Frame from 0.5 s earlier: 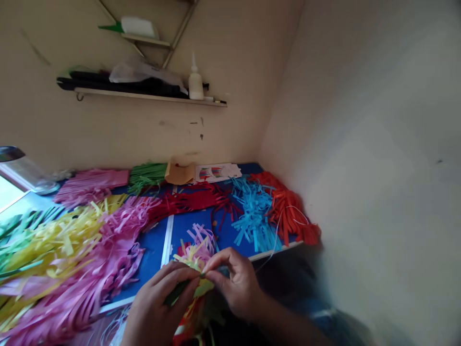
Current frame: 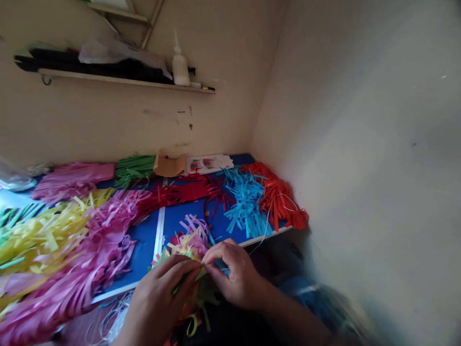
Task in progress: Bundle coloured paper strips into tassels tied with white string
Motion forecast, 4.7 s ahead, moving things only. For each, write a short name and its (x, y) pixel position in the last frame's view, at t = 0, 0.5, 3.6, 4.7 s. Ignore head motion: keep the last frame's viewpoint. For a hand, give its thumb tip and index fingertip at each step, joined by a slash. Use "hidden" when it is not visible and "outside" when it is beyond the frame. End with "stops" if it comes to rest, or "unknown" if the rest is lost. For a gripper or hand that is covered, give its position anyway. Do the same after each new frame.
multicoloured paper tassel bundle: (189, 274) (193, 263) (201, 254) (187, 264)
white string: (268, 223) (268, 223) (245, 223) (200, 251)
left hand: (199, 271)/(202, 269) (207, 267)/(203, 263) (211, 251)/(203, 248) (203, 262)/(197, 241)
right hand: (208, 265)/(204, 265) (215, 265)/(213, 264) (226, 248)/(225, 254) (204, 249)/(207, 255)

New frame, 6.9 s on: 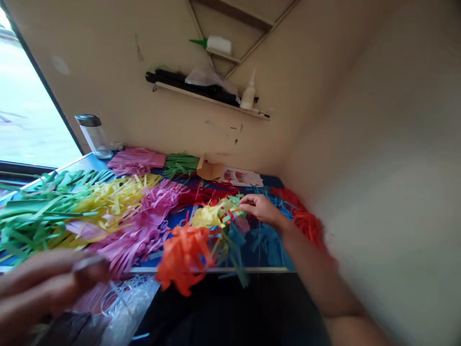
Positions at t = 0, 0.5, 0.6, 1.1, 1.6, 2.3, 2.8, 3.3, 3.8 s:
multicoloured paper tassel bundle: (209, 235) (218, 249) (218, 249) (236, 251) (209, 259) (231, 253) (241, 229) (242, 224) (226, 196)
white string: (137, 276) (133, 232) (161, 221) (233, 216) (287, 207) (248, 218) (244, 210) (239, 202) (237, 202)
right hand: (242, 207)/(242, 206) (253, 220)/(251, 221) (255, 220)/(253, 222) (237, 215)/(227, 213) (349, 178)/(339, 173) (256, 226)/(250, 225) (251, 216)/(249, 207) (248, 207)/(250, 200) (238, 199)/(233, 206)

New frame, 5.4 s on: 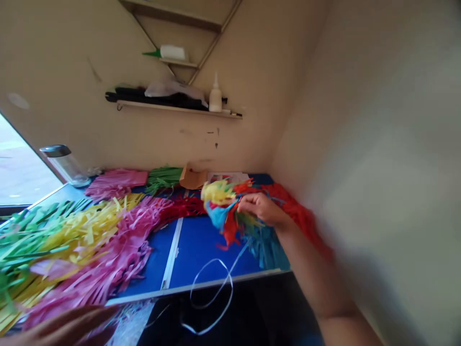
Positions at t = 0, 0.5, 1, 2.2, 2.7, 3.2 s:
multicoloured paper tassel bundle: (229, 210) (217, 259) (207, 268) hidden hidden (202, 240)
white string: (215, 288) hidden hidden (230, 255) (227, 236) (222, 211)
right hand: (240, 203)/(243, 209) (224, 231)/(226, 239) (215, 255)/(216, 263) (337, 327)/(332, 336) (312, 298)/(300, 259) (211, 241)/(219, 194)

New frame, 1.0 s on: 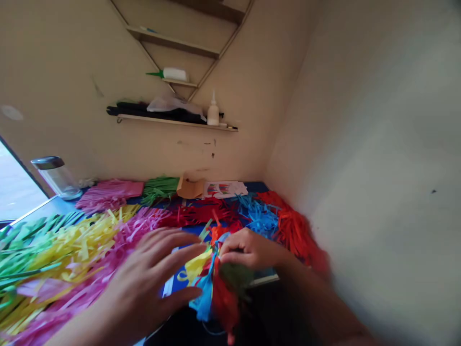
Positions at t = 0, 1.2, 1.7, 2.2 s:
multicoloured paper tassel bundle: (215, 274) hidden hidden (208, 249)
white string: hidden (231, 266) (228, 245) (225, 220)
right hand: (222, 261)/(222, 269) (336, 327)/(333, 339) (311, 296)/(297, 260) (216, 249)/(221, 204)

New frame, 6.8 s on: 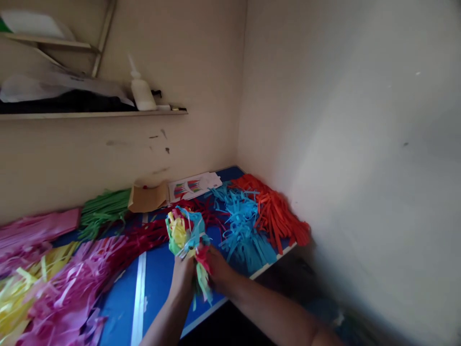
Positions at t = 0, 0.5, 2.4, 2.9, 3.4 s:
multicoloured paper tassel bundle: (189, 248) (209, 254) hidden (207, 261) (207, 261)
white string: (189, 240) (204, 242) hidden hidden (201, 249)
white printed packaging card: hidden hidden (179, 299) (144, 339) outside
left hand: (199, 248)/(199, 243) (191, 252)/(184, 242) (89, 317)/(85, 284) unknown
right hand: (196, 245)/(190, 251) (208, 234)/(207, 240) (226, 268)/(212, 247) (263, 278)/(251, 245) outside/(240, 330)

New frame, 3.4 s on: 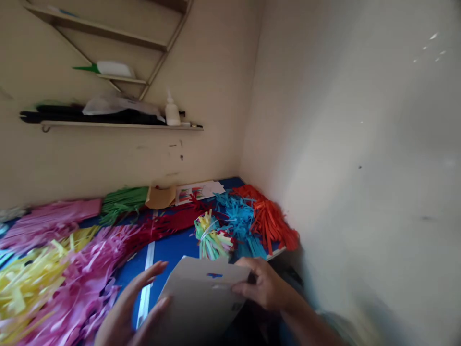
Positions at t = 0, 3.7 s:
white printed packaging card: (198, 303) (189, 333)
left hand: (159, 296)/(156, 270) outside/(182, 311)
right hand: (234, 290)/(231, 281) (208, 322)/(207, 330)

